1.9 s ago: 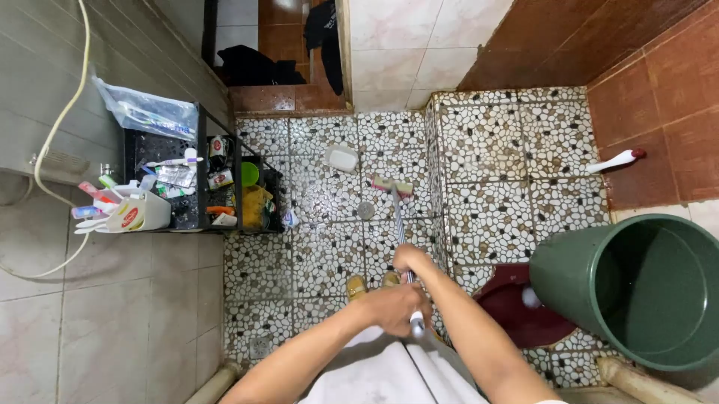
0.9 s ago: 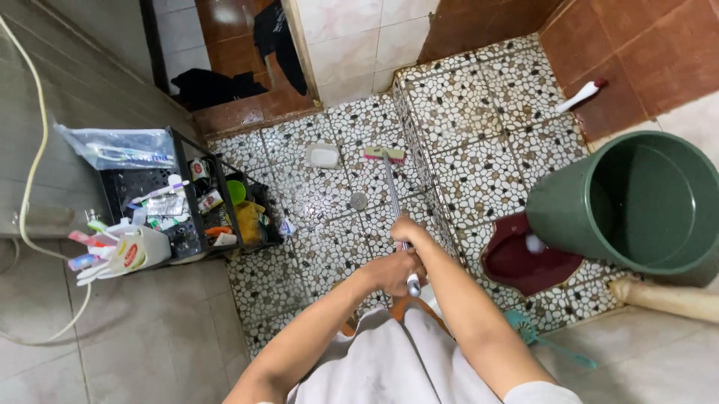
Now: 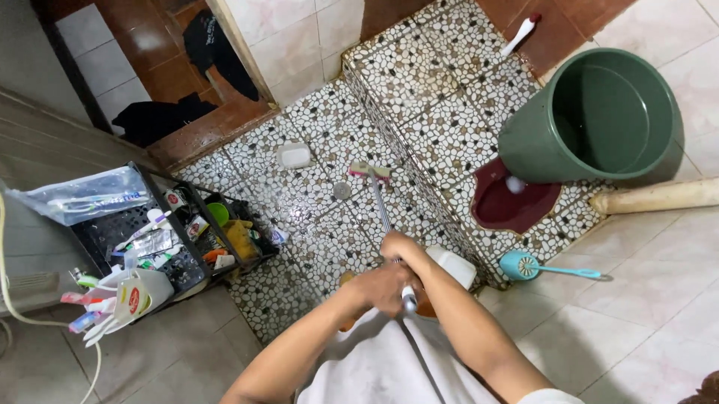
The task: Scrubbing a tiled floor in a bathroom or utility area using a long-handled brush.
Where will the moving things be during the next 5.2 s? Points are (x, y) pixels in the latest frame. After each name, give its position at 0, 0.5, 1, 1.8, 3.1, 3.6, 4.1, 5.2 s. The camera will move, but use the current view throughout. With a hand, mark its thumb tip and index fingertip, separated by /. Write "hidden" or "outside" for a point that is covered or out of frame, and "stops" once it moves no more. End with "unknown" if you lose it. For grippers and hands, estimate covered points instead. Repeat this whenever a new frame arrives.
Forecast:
long-handled scrub brush with pink bristles: (384, 219) (389, 226) (397, 216) (383, 212) (377, 230) (388, 235) (379, 236) (352, 226)
left hand: (403, 311)/(412, 301) (411, 317)/(420, 299) (419, 301)/(426, 287) (387, 249)/(395, 231) (397, 270)/(395, 271) (399, 275)/(398, 275) (390, 275)/(391, 276) (366, 266)/(369, 267)
right hand: (386, 257)/(391, 254) (380, 262)/(388, 261) (392, 253)/(396, 249) (377, 248)/(392, 236) (375, 297)/(389, 272) (396, 308)/(401, 284) (378, 306)/(387, 285) (349, 292)/(363, 275)

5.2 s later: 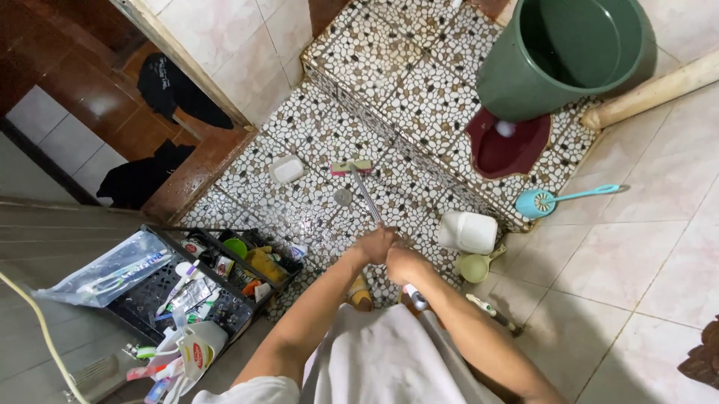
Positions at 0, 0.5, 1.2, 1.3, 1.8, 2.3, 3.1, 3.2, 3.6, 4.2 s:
long-handled scrub brush with pink bristles: (375, 215) (379, 213) (400, 190) (417, 177) (457, 165) (467, 159) (469, 158) (479, 160) (471, 156) (476, 155)
left hand: (402, 248)/(404, 249) (397, 251)/(397, 249) (426, 222)/(417, 228) (437, 213)/(426, 221) (459, 204)/(459, 203) (466, 192)/(467, 187) (460, 200)/(470, 193) (485, 193)/(482, 193) (472, 193)/(474, 188) (468, 197)/(475, 189)
right hand: (394, 279)/(400, 259) (398, 282)/(404, 261) (425, 254)/(430, 233) (439, 248)/(444, 222) (466, 229)/(469, 215) (491, 212)/(493, 192) (485, 237)/(492, 202) (498, 231)/(497, 203) (477, 223)/(487, 199) (500, 221)/(503, 198)

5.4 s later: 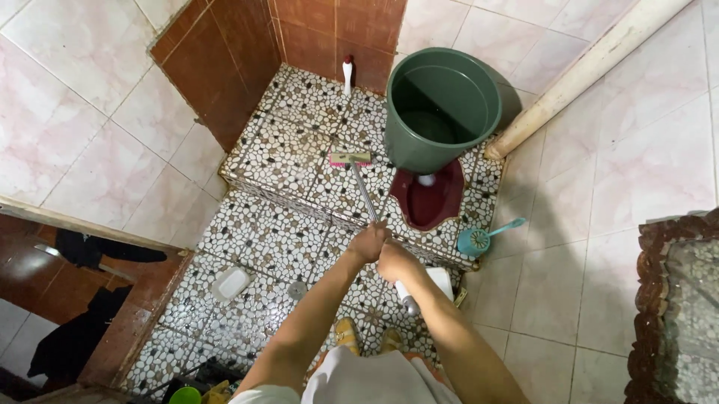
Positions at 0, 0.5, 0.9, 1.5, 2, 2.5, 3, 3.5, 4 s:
long-handled scrub brush with pink bristles: (373, 215) (376, 211) (386, 217) (403, 221) (409, 224) (417, 235) (413, 232) (406, 228) (365, 216)
left hand: (390, 242)/(390, 236) (385, 254)/(390, 237) (398, 255)/(404, 240) (412, 253)/(421, 245) (421, 251)/(429, 249) (423, 263)/(442, 260) (421, 265)/(439, 265) (417, 263)/(436, 262) (387, 246)/(392, 243)
right hand: (385, 272)/(389, 253) (388, 277)/(392, 262) (416, 274)/(411, 255) (432, 271)/(429, 249) (444, 275)/(442, 281) (447, 284)/(445, 289) (437, 286)/(436, 283) (430, 281)/(434, 280) (390, 272)/(399, 269)

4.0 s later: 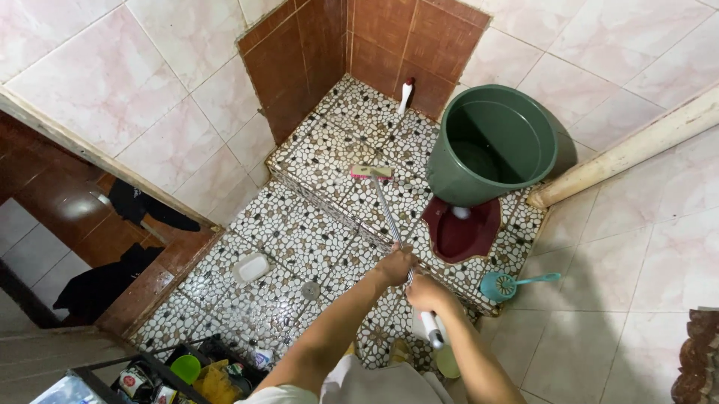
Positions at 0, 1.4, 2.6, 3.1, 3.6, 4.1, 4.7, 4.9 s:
long-handled scrub brush with pink bristles: (395, 236) (417, 206) (431, 227) (410, 237) (377, 239) (364, 250) (345, 241) (346, 237)
left hand: (411, 270)/(415, 269) (422, 231)/(427, 228) (438, 248)/(437, 241) (436, 255)/(427, 250) (399, 259)/(391, 249) (391, 283)/(387, 264) (376, 262)/(373, 257) (373, 267)/(375, 256)
right hand: (409, 297)/(418, 296) (435, 253)/(438, 240) (477, 272)/(483, 280) (456, 280)/(462, 286) (407, 291)/(413, 287) (390, 290)/(396, 289) (366, 279)/(370, 274) (371, 277)/(377, 271)

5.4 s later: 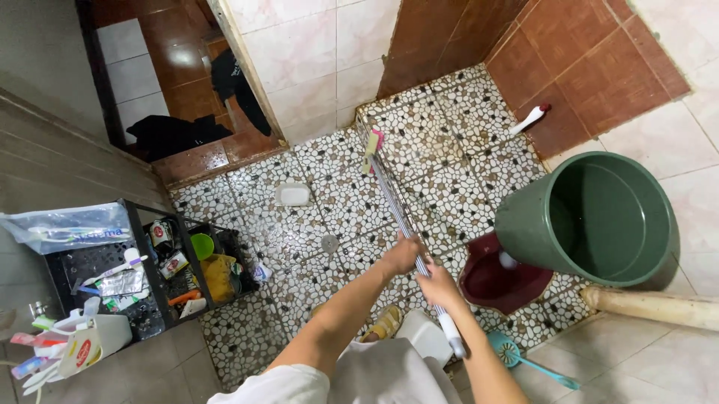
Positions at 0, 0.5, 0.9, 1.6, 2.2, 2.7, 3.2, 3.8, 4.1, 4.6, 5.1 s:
long-handled scrub brush with pink bristles: (406, 227) (423, 264) (403, 203) (397, 201) (406, 254) (386, 227) (390, 238) (390, 243) (414, 284) (422, 257) (420, 263)
left hand: (417, 267)/(424, 261) (432, 302)/(439, 304) (414, 238)/(422, 225) (407, 244)/(412, 231) (416, 293)/(430, 289) (404, 266)/(403, 268) (399, 279)/(406, 276) (389, 279)/(401, 274) (414, 330)/(421, 316) (410, 295)/(425, 283) (407, 302)/(424, 294)
right hand: (417, 278)/(421, 274) (444, 320)/(448, 334) (413, 241)/(411, 255) (403, 269)/(412, 241) (424, 311)/(425, 307) (393, 277)/(394, 280) (396, 296)/(405, 278) (390, 303)/(391, 303) (416, 358)/(428, 347) (409, 334)/(426, 316) (412, 322)/(419, 315)

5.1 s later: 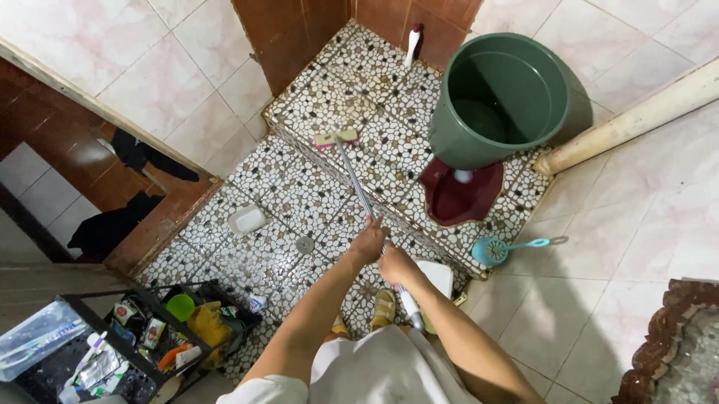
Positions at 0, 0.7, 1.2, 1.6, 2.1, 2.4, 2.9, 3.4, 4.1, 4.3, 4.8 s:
long-handled scrub brush with pink bristles: (367, 210) (365, 219) (360, 219) (388, 239) (378, 241) (356, 230) (396, 254) (337, 241) (315, 252) (312, 244) (299, 239)
left hand: (375, 249)/(387, 235) (386, 249)/(391, 245) (386, 252)/(381, 240) (408, 274)/(415, 264) (397, 270)/(398, 261) (366, 259)/(375, 249) (407, 287)/(417, 276) (358, 266)/(364, 257) (329, 277)/(339, 267) (329, 277)/(337, 262) (321, 278)/(326, 256)
right hand: (381, 261)/(388, 254) (390, 274)/(394, 257) (383, 263)/(386, 261) (415, 285)/(421, 278) (405, 286)/(404, 267) (377, 277)/(380, 256) (415, 304)/(425, 305) (360, 264)/(364, 269) (342, 304)/(343, 277) (334, 296)/(337, 271) (311, 290)/(318, 269)

